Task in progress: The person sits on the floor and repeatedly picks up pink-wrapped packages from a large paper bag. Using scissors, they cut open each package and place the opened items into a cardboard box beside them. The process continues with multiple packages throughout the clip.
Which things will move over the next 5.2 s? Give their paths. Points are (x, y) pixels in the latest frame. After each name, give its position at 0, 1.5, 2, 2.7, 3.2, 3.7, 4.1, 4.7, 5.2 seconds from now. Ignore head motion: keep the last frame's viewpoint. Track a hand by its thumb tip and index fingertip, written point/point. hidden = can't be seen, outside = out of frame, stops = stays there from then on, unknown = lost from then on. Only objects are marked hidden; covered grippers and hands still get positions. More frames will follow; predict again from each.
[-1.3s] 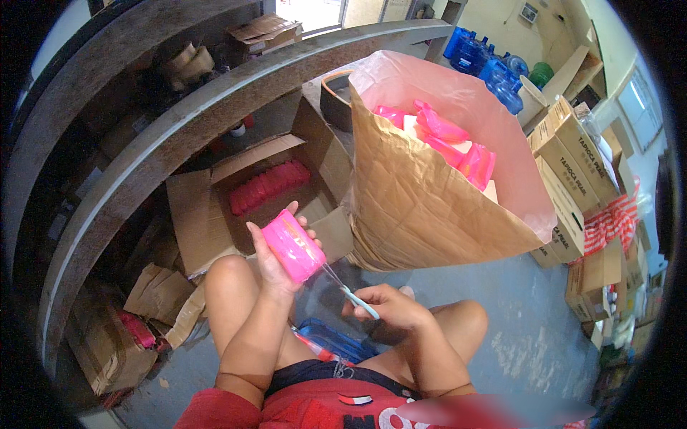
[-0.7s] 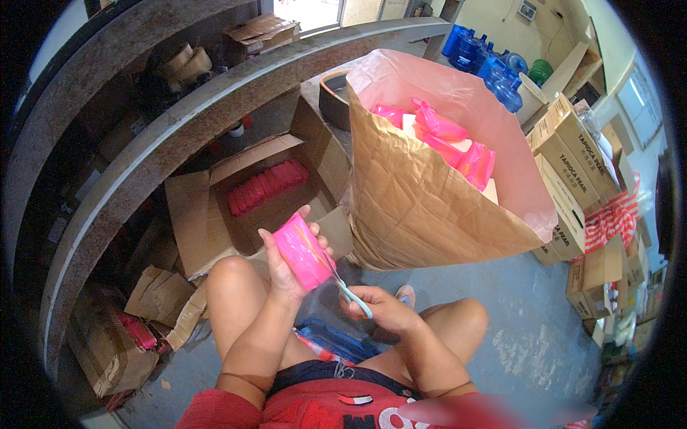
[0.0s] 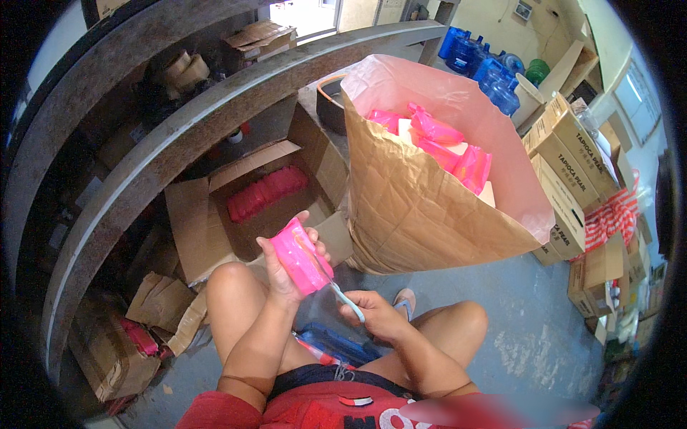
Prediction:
light-blue-handled scissors: (336, 290) (358, 279) (385, 294) (414, 286) (376, 296) (360, 294) (357, 297) stops
pink-wrapped package: (302, 257) (319, 270) (337, 171) (462, 141) (454, 146) stops
left hand: (252, 239)/(306, 215) (293, 265)/(328, 236) (323, 147)/(350, 116) (496, 153)/(488, 134) (468, 312)/(493, 275) (257, 231)/(253, 221) (249, 232)/(243, 226) (247, 225)/(243, 222) (245, 232)/(242, 229)
right hand: (337, 308)/(341, 316) (360, 296)/(364, 308) (389, 319)/(389, 318) (413, 315)/(413, 313) (377, 307)/(384, 297) (370, 307)/(374, 295) (368, 307)/(369, 296) stops

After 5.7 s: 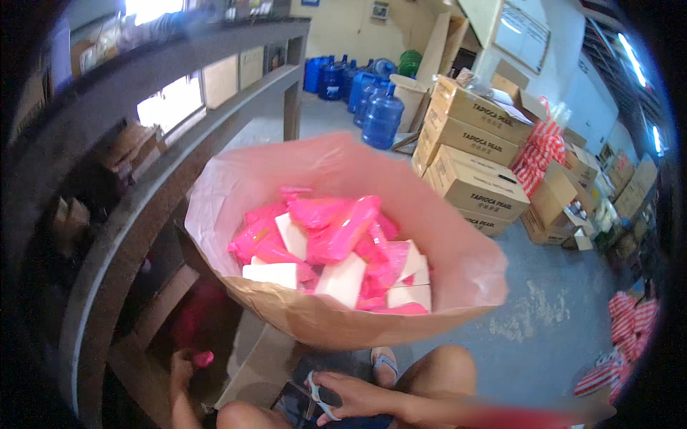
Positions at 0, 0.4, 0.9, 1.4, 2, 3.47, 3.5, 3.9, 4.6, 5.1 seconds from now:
light-blue-handled scissors: (316, 397) (347, 417) (357, 390) (336, 392) (329, 395) (316, 427) (315, 426) (310, 416) stops
pink-wrapped package: (202, 358) (305, 419) (325, 394) (303, 395) (306, 414) (278, 390) (279, 389) (292, 385) (298, 384) (301, 387)
left hand: (197, 357)/(198, 351) (268, 423)/(269, 403) (294, 387)/(296, 372) (268, 380)/(273, 381) (292, 394)/(291, 394) (272, 400)/(274, 390) (274, 401)/(275, 390) (289, 400)/(289, 387) (294, 404)/(291, 389) (297, 407)/(297, 393)
right hand: (322, 417)/(309, 382) outside/(339, 404) (332, 413)/(344, 368) (317, 410)/(325, 374) (317, 406)/(317, 388) outside outside (309, 422)/outside (303, 423)/(326, 428) (302, 423)/(320, 428)

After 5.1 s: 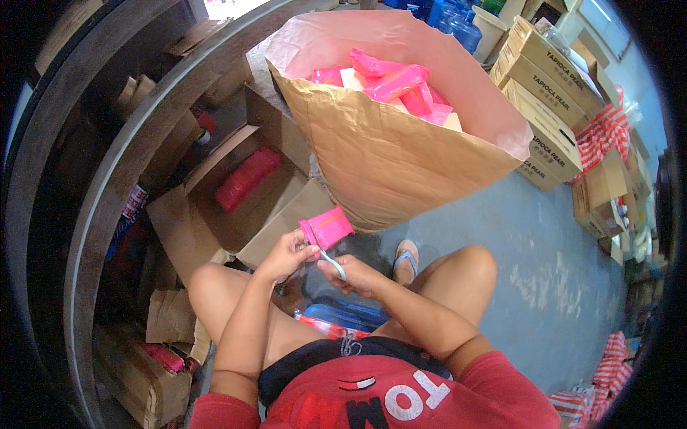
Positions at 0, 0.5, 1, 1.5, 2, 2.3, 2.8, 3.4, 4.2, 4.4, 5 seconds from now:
light-blue-handled scissors: (325, 255) (327, 255) (330, 252) (330, 252) (331, 259) (332, 266) (337, 284) (365, 263) (379, 215) (355, 232) (388, 225)
pink-wrapped package: (327, 228) (332, 232) (339, 235) (339, 237) (326, 242) (328, 252) (334, 261) (305, 238) (369, 231) (347, 255) (359, 237)
strip of pink wrapper: hidden hidden hidden hidden hidden hidden hidden (303, 264) (312, 320) (325, 167) hidden
left hand: (317, 248)/(322, 235) (323, 253)/(328, 246) (328, 260)/(332, 252) (326, 266)/(331, 260) (325, 274)/(325, 265) (328, 285)/(327, 276) (330, 305)/(320, 298) (316, 287)/(312, 274) (294, 331)/(291, 318) (308, 185)/(284, 179) (302, 159)/(312, 137)
right hand: (316, 264)/(330, 278) (319, 258)/(330, 277) (322, 260)/(338, 275) (324, 256)/(341, 275) (335, 262)/(351, 280) (338, 267)/(348, 288) (344, 283)/(348, 303) (368, 278)/(374, 285) (371, 224)/(376, 213) (355, 242)/(356, 228) (360, 240)/(367, 210)

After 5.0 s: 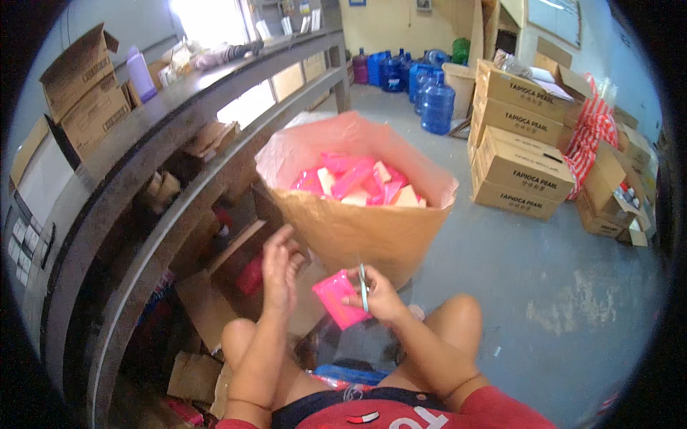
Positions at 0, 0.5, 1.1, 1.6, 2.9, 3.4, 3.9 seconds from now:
light-blue-handled scissors: (364, 287) (326, 301) (312, 308) (308, 310) (317, 291) (336, 309) (347, 314)
pink-wrapped package: (341, 299) (270, 286) (270, 282) (279, 285) (298, 300) (269, 283) (350, 137)
left hand: (285, 244)/(294, 229) (236, 278)/(259, 266) (236, 275)/(258, 262) (247, 277)/(268, 263) (282, 294)/(297, 277) (233, 269)/(261, 256) (344, 99)/(354, 110)
right hand: (341, 301)/(346, 278) (316, 318)/(324, 313) (311, 322)/(318, 331) (306, 324)/(317, 328) (312, 297)/(322, 310) (332, 327)/(345, 321) (343, 332)/(359, 324)

